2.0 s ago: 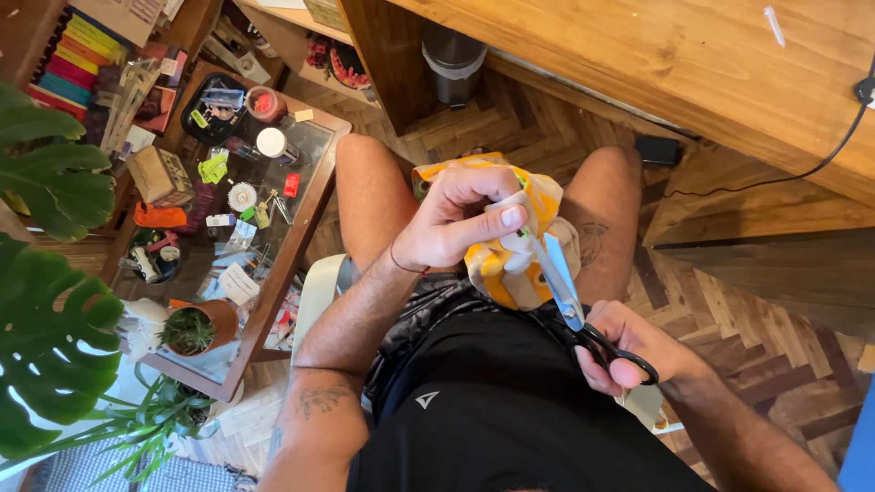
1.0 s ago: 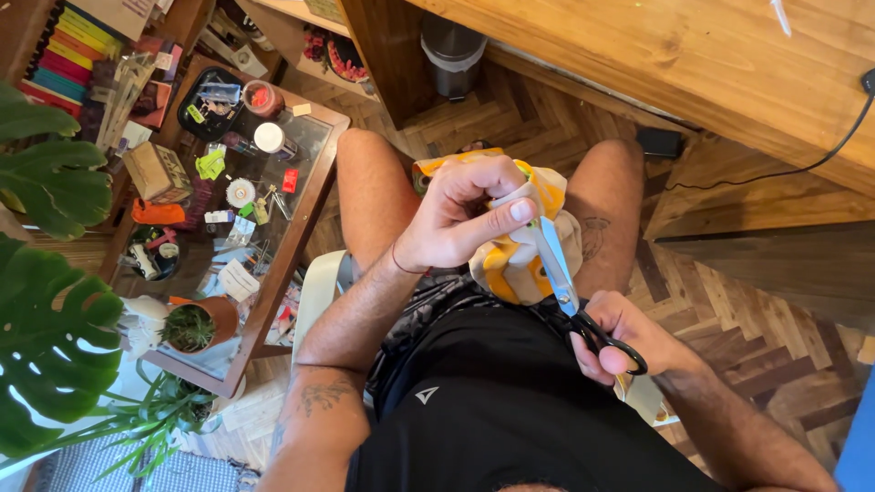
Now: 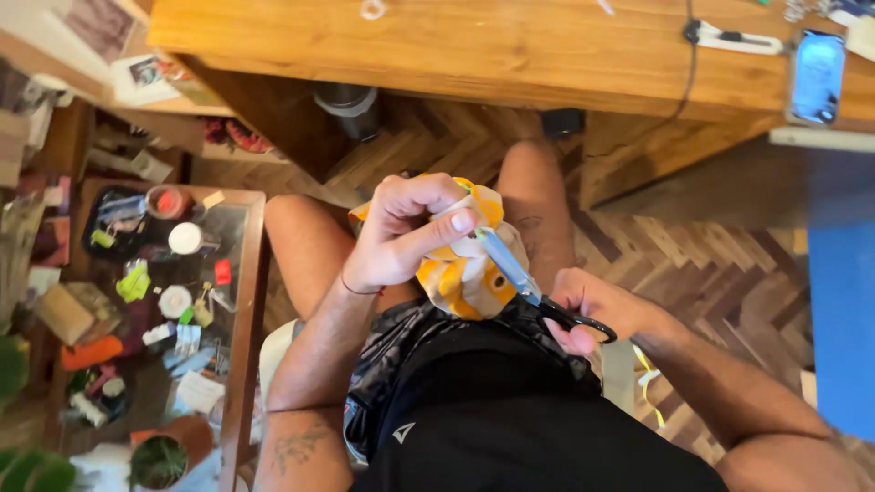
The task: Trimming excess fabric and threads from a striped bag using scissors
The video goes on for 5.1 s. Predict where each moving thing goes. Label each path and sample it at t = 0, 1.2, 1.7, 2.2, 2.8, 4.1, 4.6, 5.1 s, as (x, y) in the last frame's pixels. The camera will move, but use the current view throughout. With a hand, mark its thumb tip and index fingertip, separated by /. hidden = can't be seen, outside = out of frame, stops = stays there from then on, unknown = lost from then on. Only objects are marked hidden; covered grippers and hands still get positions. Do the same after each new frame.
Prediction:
orange and white striped bag: (462, 260) (473, 268) (460, 249) (458, 253) (465, 250) (474, 225) (498, 191) (529, 148)
black-handled scissors: (533, 294) (617, 252) (566, 201) (578, 207) (608, 89) (591, 31) stops
smartphone: (816, 78) (816, 78) (816, 78) (816, 78) (816, 78) outside hidden hidden
left hand: (475, 221)/(469, 236) (504, 197)/(494, 220) (443, 174)/(464, 185) (438, 187)/(443, 211) (456, 252)/(459, 271) (451, 285)/(447, 288) unknown
right hand: (580, 356)/(580, 350) (659, 316)/(615, 326) (558, 245)/(595, 223) (589, 258)/(643, 236) (608, 136)/(632, 124) outside outside unknown

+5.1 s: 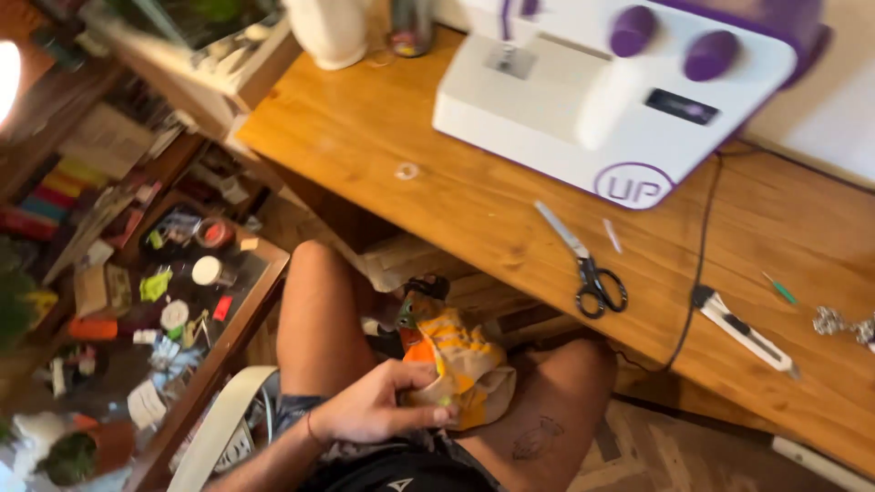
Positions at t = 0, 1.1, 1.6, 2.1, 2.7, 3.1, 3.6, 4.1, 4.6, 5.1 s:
orange and white striped bag: (459, 366) (266, 410) outside outside outside outside outside outside outside outside
metal grommet ring: hidden hidden (292, 470) outside outside outside outside outside outside outside
left hand: (448, 415)/(444, 421) (263, 333)/(297, 345) outside/(289, 474) outside outside outside outside outside outside outside

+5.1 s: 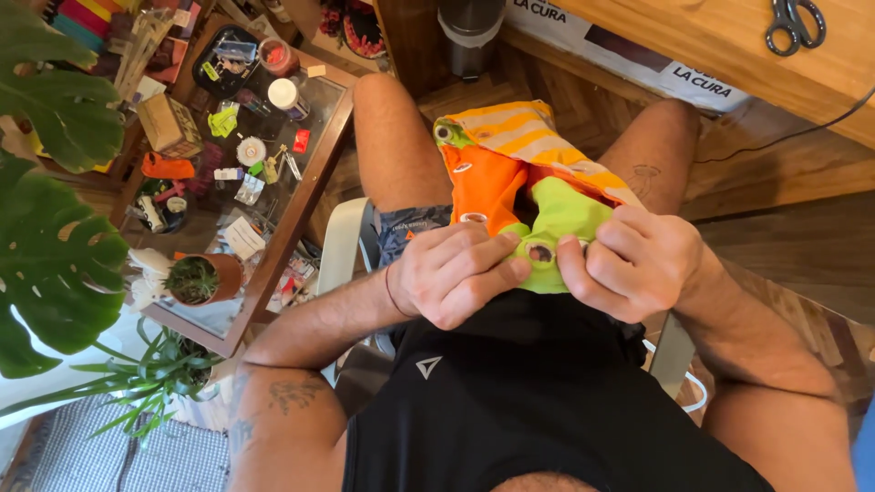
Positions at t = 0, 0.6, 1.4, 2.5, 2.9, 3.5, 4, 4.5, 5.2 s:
orange and white striped bag: (526, 184) (522, 173) (518, 172) (523, 158) (542, 153) (569, 154) (559, 165) (558, 170) (514, 151)
metal grommet ring: (539, 253) (530, 230) (527, 228) (530, 205) (541, 195) (557, 191) (549, 218) (551, 231) (532, 209)
left hand: (509, 275)/(531, 257) (508, 244)/(518, 245) (497, 245)/(524, 229) (516, 218)/(503, 231) (519, 220)/(528, 213) (540, 200)/(539, 200) (531, 220)/(527, 231) (538, 235)/(530, 244) (516, 225)/(513, 227)
right hand: (574, 245)/(559, 244) (563, 235)/(537, 230) (552, 243)/(557, 250) (579, 208)/(561, 203) (582, 201)/(569, 199) (577, 214)/(572, 185) (562, 225)/(567, 202) (537, 228)/(545, 226) (522, 203)/(535, 190)

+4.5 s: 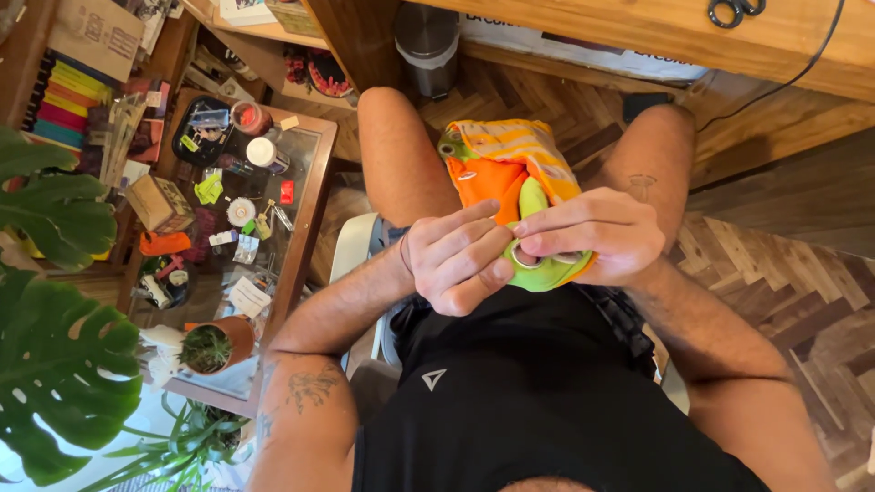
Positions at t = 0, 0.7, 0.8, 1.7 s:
orange and white striped bag: (520, 195) (473, 187) (466, 185) (499, 131)
metal grommet ring: (525, 254) (502, 239) (497, 232) (532, 81)
left hand: (512, 262)/(507, 272) (487, 260)/(485, 261) (481, 253)/(482, 251) (493, 142)/(521, 144)
right hand: (513, 253)/(520, 250) (493, 233)/(504, 216) (489, 221)/(500, 204) (546, 53)/(552, 42)

